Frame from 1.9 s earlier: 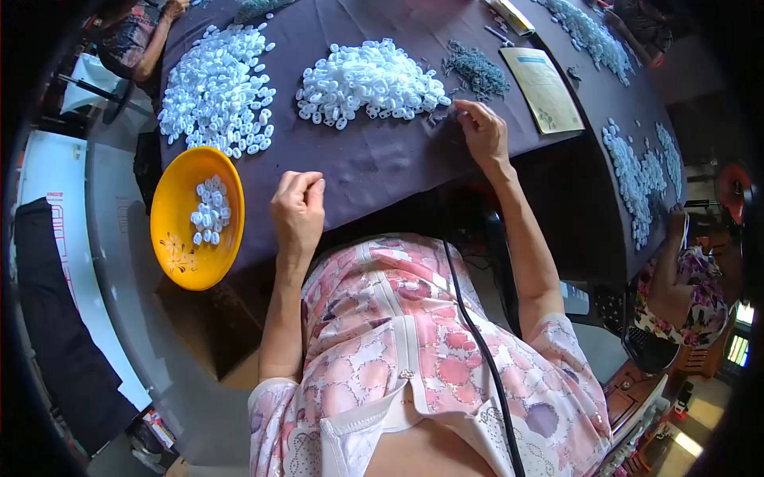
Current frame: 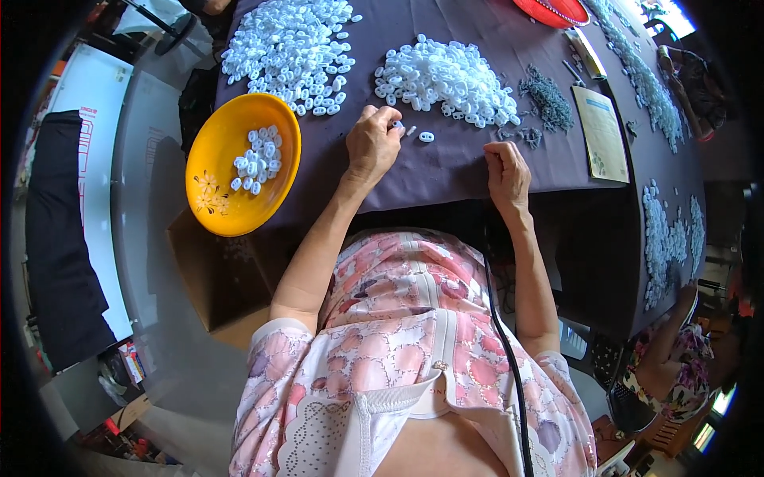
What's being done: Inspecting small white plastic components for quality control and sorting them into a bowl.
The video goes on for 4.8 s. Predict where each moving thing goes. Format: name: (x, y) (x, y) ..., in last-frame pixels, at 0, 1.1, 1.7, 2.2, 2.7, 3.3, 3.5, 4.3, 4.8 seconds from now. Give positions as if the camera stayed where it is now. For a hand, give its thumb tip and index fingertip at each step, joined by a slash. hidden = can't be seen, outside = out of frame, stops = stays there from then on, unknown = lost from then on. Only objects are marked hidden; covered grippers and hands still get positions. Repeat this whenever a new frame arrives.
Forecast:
small white plastic insert: (395, 125) (424, 155) (437, 166) (424, 160) (423, 160) (425, 165) (426, 166) (412, 160) (413, 159)
left hand: (399, 128)/(396, 118) (422, 152)/(423, 152) (430, 163)/(426, 159) (420, 157)/(418, 157) (421, 157)/(419, 159) (428, 162)/(424, 163) (426, 163)/(424, 164) (410, 155)/(412, 149) (411, 154)/(414, 149)
right hand: (491, 153)/(491, 150) (433, 153)/(430, 154) (441, 161)/(436, 162) (436, 161)/(437, 154) (433, 163)/(433, 157) (432, 167)/(432, 162) (431, 169)/(432, 162) (430, 139)/(431, 133) (426, 152)/(424, 144)

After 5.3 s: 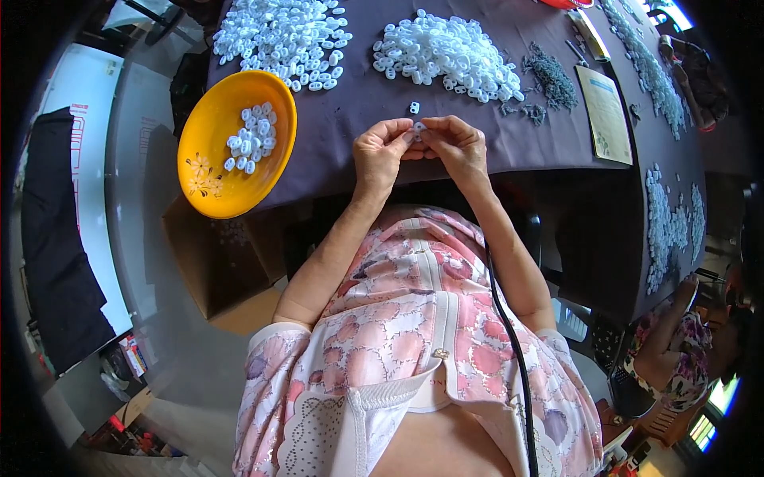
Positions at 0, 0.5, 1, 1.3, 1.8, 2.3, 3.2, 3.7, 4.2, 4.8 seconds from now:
white oval plastic shell: (419, 129) (419, 129) (423, 134) hidden hidden hidden (428, 135) (430, 137) (429, 138) (373, 124)
left hand: (411, 128)/(414, 125) (411, 131)/(412, 124) (423, 134)/(430, 130) (422, 135)/(428, 133) (423, 138)/(425, 134) (421, 137)/(423, 137) (421, 128)/(420, 137) (422, 140)/(416, 141) (426, 141)/(419, 142) (369, 124)/(367, 124)
right hand: (424, 131)/(421, 124) (423, 135)/(420, 125) (439, 138)/(433, 131) (438, 140)/(431, 131) (438, 144)/(432, 135) (435, 144)/(431, 137) (429, 148)/(428, 127) (439, 148)/(437, 132) (506, 112)/(508, 112) (511, 118)/(508, 113)

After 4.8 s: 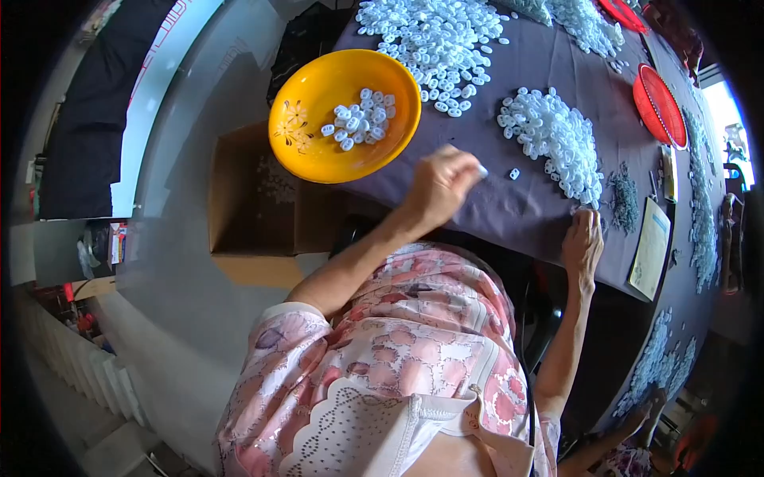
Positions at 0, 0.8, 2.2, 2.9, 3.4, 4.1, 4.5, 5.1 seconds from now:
small white plastic insert: hidden hidden (499, 157) (496, 155) (508, 191) stops
left hand: (475, 168)/(473, 167) (536, 200)/(538, 198) (500, 153)/(497, 149) (494, 160)/(493, 148) (509, 186)/(510, 185) (510, 190)/(514, 187) (513, 196)/(513, 194) (507, 186)/(510, 182)
right hand: (580, 219)/(580, 214) (573, 217)/(579, 212) (548, 216)/(551, 215) (545, 215)/(548, 215) (518, 190)/(518, 186) (516, 193)/(517, 191) (521, 198)/(523, 197) (514, 198)/(514, 195)

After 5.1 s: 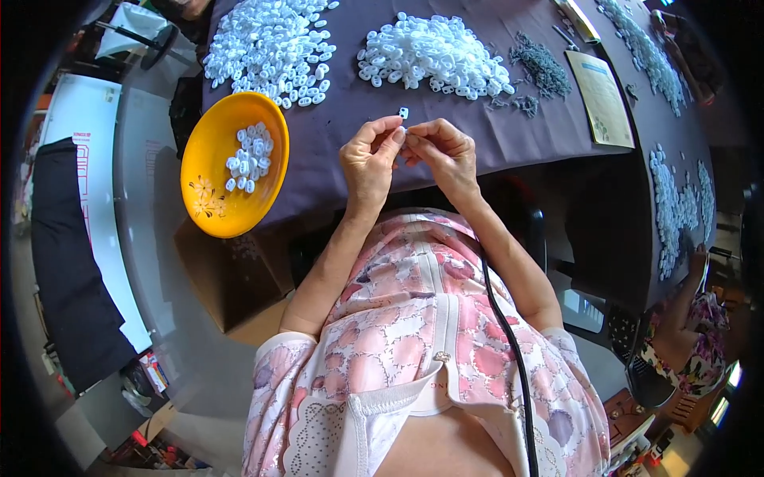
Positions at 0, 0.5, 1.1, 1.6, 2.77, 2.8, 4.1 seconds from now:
small white plastic insert: (403, 132) (406, 135) (407, 138) (408, 137) (407, 148) (407, 149) (403, 142)
left hand: (399, 130)/(400, 125) (402, 133)/(403, 128) (403, 137)/(405, 130) (404, 139)/(407, 131) (406, 145)/(406, 142) (406, 145)/(406, 143) (398, 139)/(399, 133)
right hand: (413, 137)/(410, 134) (414, 138)/(410, 137) (415, 139)/(412, 139) (416, 143)/(412, 142) (414, 149)/(412, 150) (414, 150)/(412, 151) (419, 134)/(425, 125)

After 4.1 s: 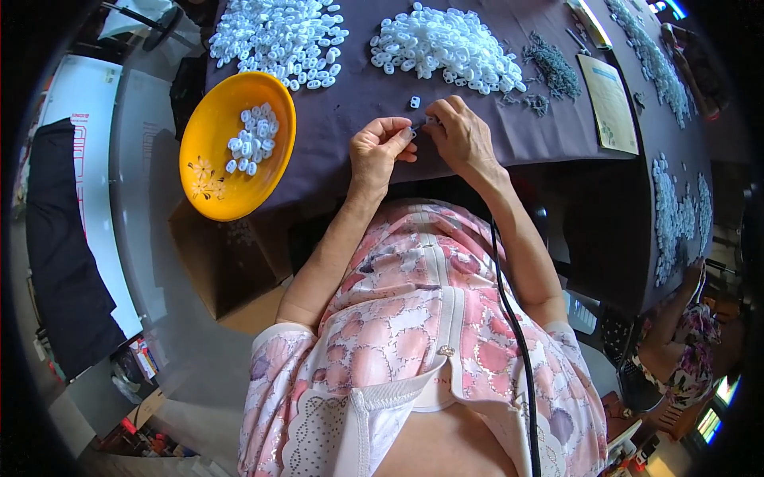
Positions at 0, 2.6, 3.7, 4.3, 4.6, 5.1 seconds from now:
left hand: (408, 128)/(409, 122) (414, 127)/(417, 121) (418, 124)/(416, 118) (417, 120)/(418, 112) (431, 132)/(435, 127) (426, 132)/(429, 127)
right hand: (428, 125)/(434, 116) (433, 125)/(429, 117) (430, 128)/(426, 120) (443, 124)/(443, 112) (442, 136)/(438, 128) (442, 139)/(434, 131)

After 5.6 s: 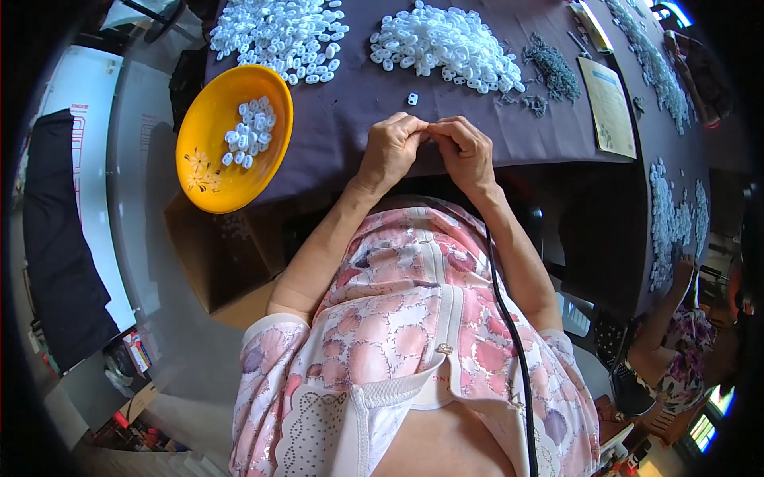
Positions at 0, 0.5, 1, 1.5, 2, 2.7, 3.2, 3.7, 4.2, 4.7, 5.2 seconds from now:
small white plastic insert: (413, 99) (413, 99) (413, 99) (413, 99) (413, 99) (413, 99) (413, 99) (413, 99) (414, 101) (415, 115) (426, 125)
white oval plastic shell: hidden hidden hidden (425, 123) (427, 127) (350, 133) (254, 156) (226, 158) stops
left hand: (421, 131)/(425, 129) (418, 130)/(424, 128) (419, 127)/(419, 127) (420, 116)/(421, 127) (419, 117)/(420, 129) (352, 128)/(352, 130) (254, 152)/(251, 151) (371, 123)/(369, 122) (414, 102)/(406, 98) (415, 111)/(418, 108) (423, 122)/(426, 121)
right hand: (439, 135)/(434, 129) (440, 135)/(434, 129) (438, 137)/(431, 130) (433, 135)/(433, 117) (430, 137)/(431, 119) (517, 107)/(516, 101) (507, 103)/(507, 99) (505, 106)/(505, 104) (509, 103)/(507, 98) (470, 114)/(469, 110) (431, 123)/(429, 123)

